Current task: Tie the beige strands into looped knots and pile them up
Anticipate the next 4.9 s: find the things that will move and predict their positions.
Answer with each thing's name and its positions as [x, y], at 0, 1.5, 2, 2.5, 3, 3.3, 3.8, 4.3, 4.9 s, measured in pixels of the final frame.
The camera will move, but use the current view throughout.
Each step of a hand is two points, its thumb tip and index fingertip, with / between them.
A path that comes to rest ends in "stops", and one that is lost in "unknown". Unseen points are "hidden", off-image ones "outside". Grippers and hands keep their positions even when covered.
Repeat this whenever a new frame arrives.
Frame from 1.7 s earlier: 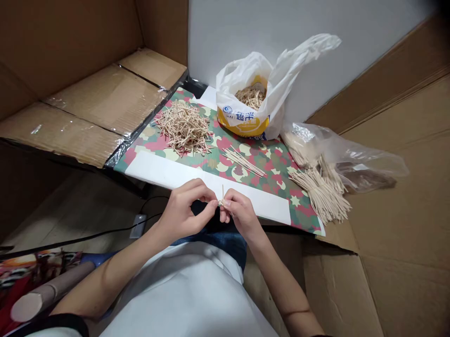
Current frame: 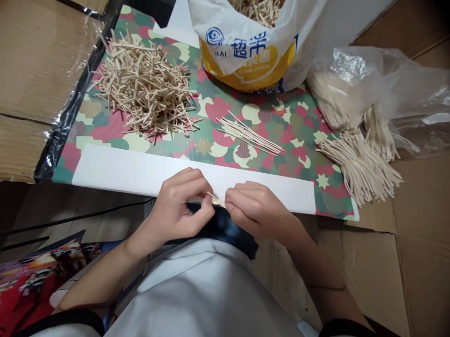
beige paper strand: [217, 200] [227, 199] [232, 202] [232, 198] [229, 195] [228, 197] [232, 205] [231, 192] [232, 202]
left hand: [207, 196]/[208, 204] [218, 196]/[223, 198] [227, 196]/[228, 203] [226, 194]/[221, 202] [215, 191]/[212, 197] [211, 195]/[215, 190] [227, 199]/[222, 206] [222, 191]/[219, 195] [220, 203]/[222, 204]
right hand: [230, 203]/[236, 215] [242, 205]/[241, 211] [237, 213]/[238, 210] [232, 199]/[241, 213] [234, 192]/[233, 205] [236, 197]/[237, 207] [238, 194]/[245, 210] [250, 182]/[239, 194] [231, 221]/[233, 211]

